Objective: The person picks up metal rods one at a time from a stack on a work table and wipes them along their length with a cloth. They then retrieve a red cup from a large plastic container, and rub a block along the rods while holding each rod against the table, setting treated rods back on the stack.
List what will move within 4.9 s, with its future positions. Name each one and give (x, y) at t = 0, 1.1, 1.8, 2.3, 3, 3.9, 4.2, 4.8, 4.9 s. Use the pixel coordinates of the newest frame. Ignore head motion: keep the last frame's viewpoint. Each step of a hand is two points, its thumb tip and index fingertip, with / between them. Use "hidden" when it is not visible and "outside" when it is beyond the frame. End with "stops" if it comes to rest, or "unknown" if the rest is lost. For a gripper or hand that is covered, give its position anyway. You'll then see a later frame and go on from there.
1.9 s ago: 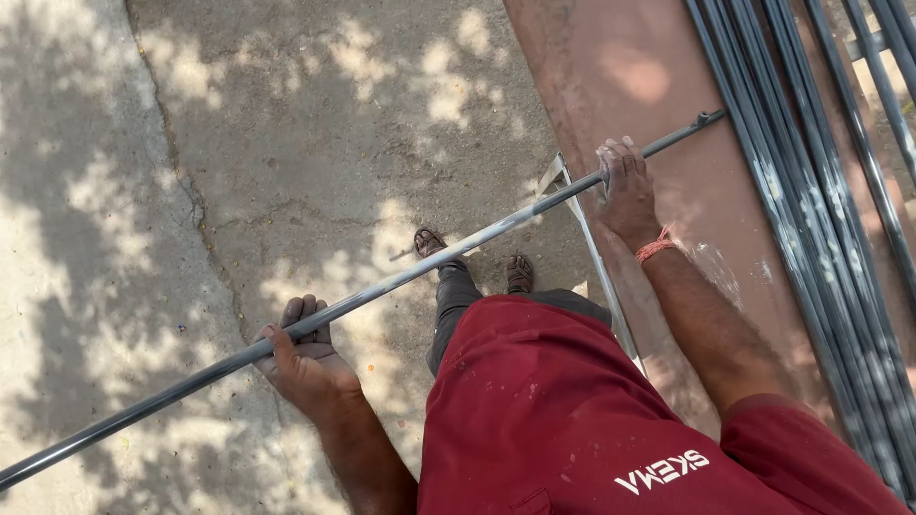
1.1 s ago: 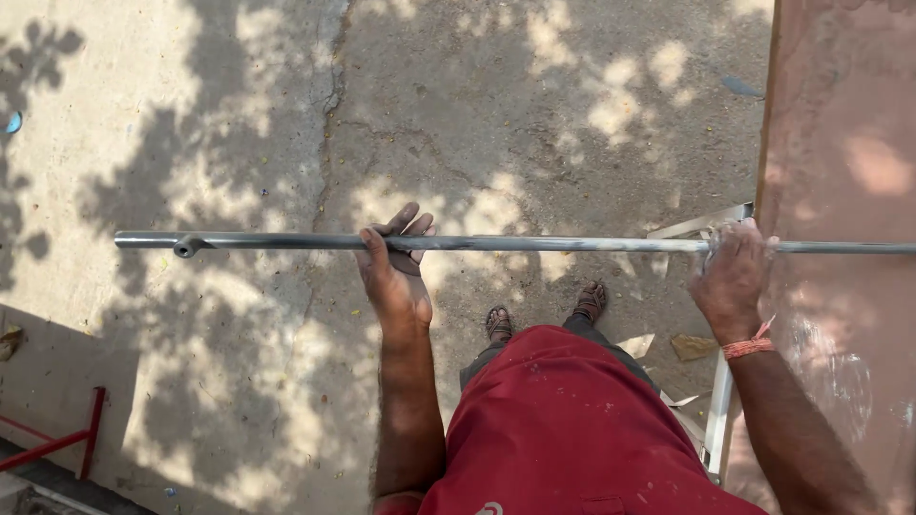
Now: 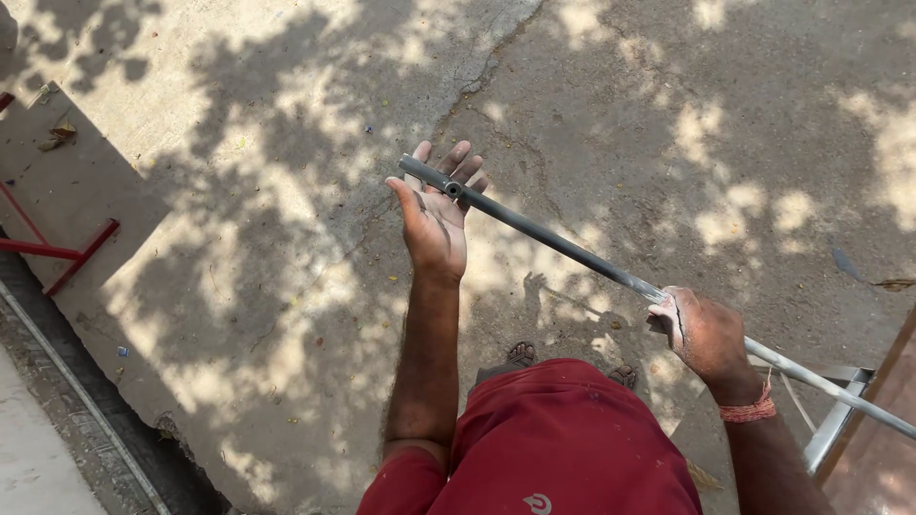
long grey metal rod: (751, 348) (706, 361) (715, 354) (703, 340) (718, 345) (728, 359) (706, 359) (696, 339) (688, 335)
small pale wiping cloth: (668, 315) (523, 263) (616, 305) (502, 263) (463, 251) (472, 259) (500, 277) (552, 273) (480, 229)
left hand: (386, 180)/(426, 146) (422, 173)/(446, 167) (421, 178)/(448, 176) (411, 186)/(433, 197) (386, 189)/(427, 206) (379, 196)/(427, 212) (376, 203)/(429, 216) (384, 191)/(432, 201) (387, 189)/(433, 200)
right hand: (653, 316)/(664, 295) (511, 257)/(539, 248) (602, 304)/(629, 292) (491, 252)/(511, 245) (453, 239)/(468, 220) (459, 249)/(471, 223) (484, 267)/(492, 256) (552, 264)/(558, 249) (487, 232)/(486, 209)

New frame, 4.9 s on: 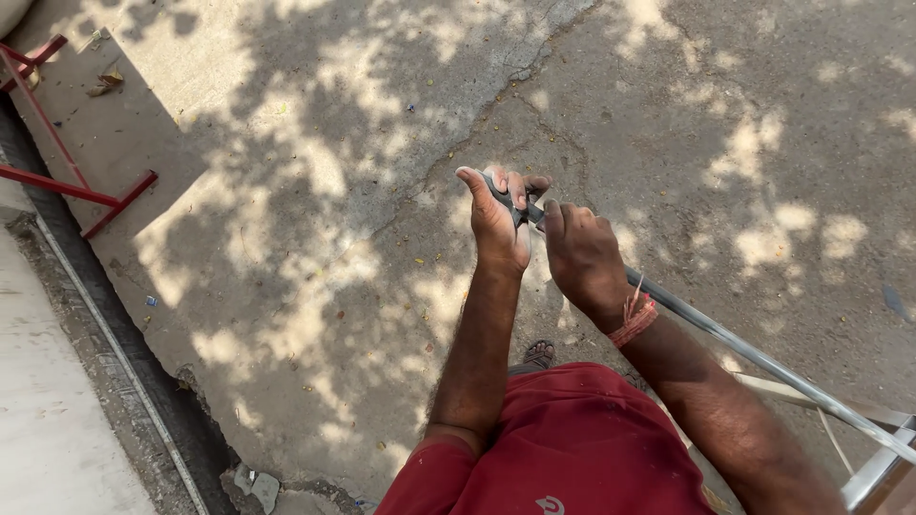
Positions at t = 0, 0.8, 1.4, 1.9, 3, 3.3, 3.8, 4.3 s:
long grey metal rod: (766, 363) (832, 374) (826, 378) (843, 377) (831, 362) (830, 361) (826, 368) (828, 371)
small pale wiping cloth: (544, 225) (707, 324) (709, 327) (716, 325) (627, 272) (614, 264) (716, 340) (650, 304)
left hand: (456, 173)/(501, 189) (466, 162)/(499, 177) (452, 170)/(478, 185) (491, 168)/(502, 174) (536, 155)/(522, 168) (523, 160)/(512, 171) (507, 164)/(504, 175) (465, 164)/(481, 202)
right hand: (551, 229)/(553, 205) (702, 312)/(725, 299) (704, 331)/(720, 311) (703, 321)/(730, 295) (603, 280)/(620, 245) (592, 280)/(597, 245) (704, 353)/(727, 314) (637, 321)/(642, 286)

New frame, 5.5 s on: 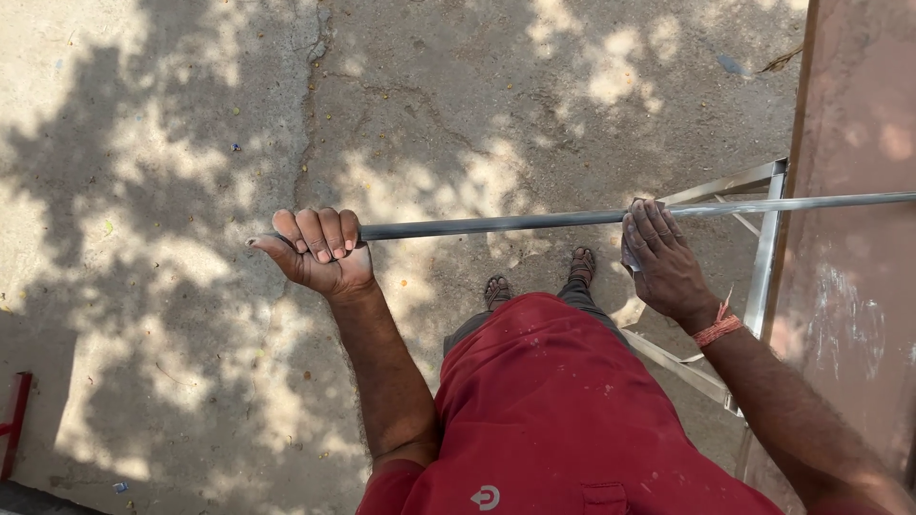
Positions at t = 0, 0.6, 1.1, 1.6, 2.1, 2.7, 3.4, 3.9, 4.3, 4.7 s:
long grey metal rod: (680, 210) (670, 224) (666, 232) (631, 252) (619, 241) (613, 245) (694, 209) (690, 198) stops
small pale wiping cloth: (631, 237) (496, 255) (587, 241) (426, 281) (516, 255) (513, 254) (484, 247) (597, 227) (605, 223) (563, 234)
left hand: (253, 243)/(299, 250) (243, 273)/(288, 268) (240, 270)/(291, 258) (248, 282)/(290, 264) (263, 247)/(301, 234) (290, 247)/(305, 233) (293, 234)/(307, 221) (351, 211)/(317, 210) (336, 215)/(324, 213) (330, 220)/(331, 221)
right hand: (625, 256)/(623, 215) (479, 277)/(478, 222) (576, 254)/(577, 209) (435, 314)/(402, 292) (513, 277)/(503, 245) (523, 256)/(504, 234) (478, 256)/(466, 231) (583, 240)/(601, 207) (594, 239)/(608, 196) (560, 264)/(562, 222)

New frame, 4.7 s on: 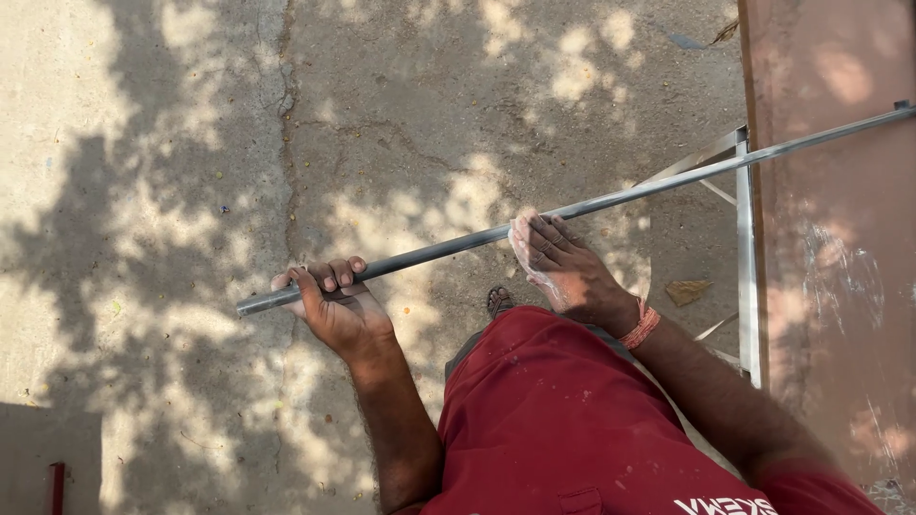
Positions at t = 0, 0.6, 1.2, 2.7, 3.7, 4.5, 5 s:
long grey metal rod: (637, 190) (638, 188) (623, 192) (633, 178) (647, 174) (678, 164) (669, 162)
small pale wiping cloth: (524, 246) (577, 228) (492, 249) (538, 215) (663, 197) (769, 145) (746, 155)
left hand: (293, 277)/(295, 277) (282, 278)/(300, 281) (268, 284)/(295, 272) (301, 253)/(283, 248) (304, 244)/(298, 249) (276, 237)/(289, 247) unknown
right hand: (529, 275)/(519, 236) (578, 247)/(569, 205) (493, 259)/(477, 238) (543, 237)/(530, 209) (647, 205)/(655, 166) (754, 156)/(774, 125) (740, 156)/(743, 144)

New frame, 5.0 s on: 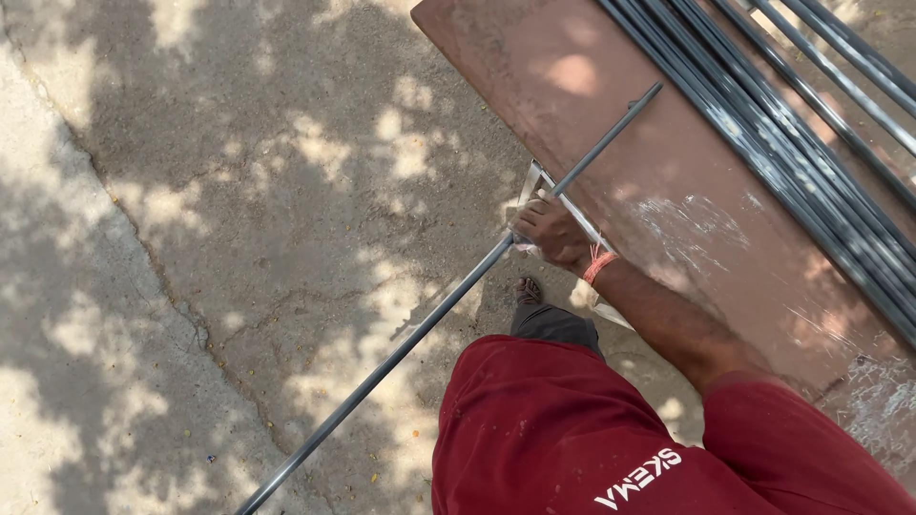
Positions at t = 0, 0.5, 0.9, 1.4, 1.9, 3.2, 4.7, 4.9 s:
long grey metal rod: (472, 278) (537, 257) (558, 212) (638, 191) (703, 232) (713, 228) (700, 238) (688, 229)
small pale wiping cloth: (524, 233) (607, 253) (703, 294) (724, 269) (681, 329) (672, 267) (668, 186) (758, 277)
right hand: (520, 236)/(515, 226) (596, 251)/(604, 244) (696, 288)/(709, 280) (713, 276)/(759, 266) (678, 327)/(706, 326) (671, 264)/(682, 266) (658, 181)/(686, 173) (753, 264)/(779, 273)

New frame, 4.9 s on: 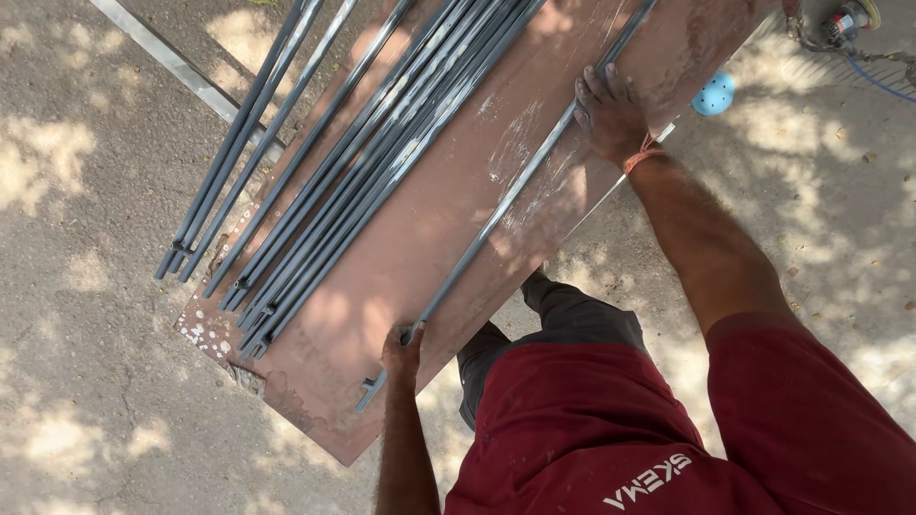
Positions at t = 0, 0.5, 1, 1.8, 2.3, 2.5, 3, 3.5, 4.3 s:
long grey metal rod: (530, 169) (540, 153) (536, 157) (541, 149) (540, 150) (547, 142) (548, 143) (557, 134) (541, 159)
small pale wiping cloth: (590, 103) (523, 179) (478, 252) (517, 186) (475, 250) (529, 174) (473, 255) (537, 163) (487, 243)
right hand: (576, 114)/(580, 78) (520, 199)/(515, 172) (480, 272)/(466, 241) (517, 212)/(503, 177) (472, 276)/(458, 245) (522, 195)/(511, 163) (476, 271)/(461, 242) (527, 183)/(520, 142) (483, 268)/(471, 235)

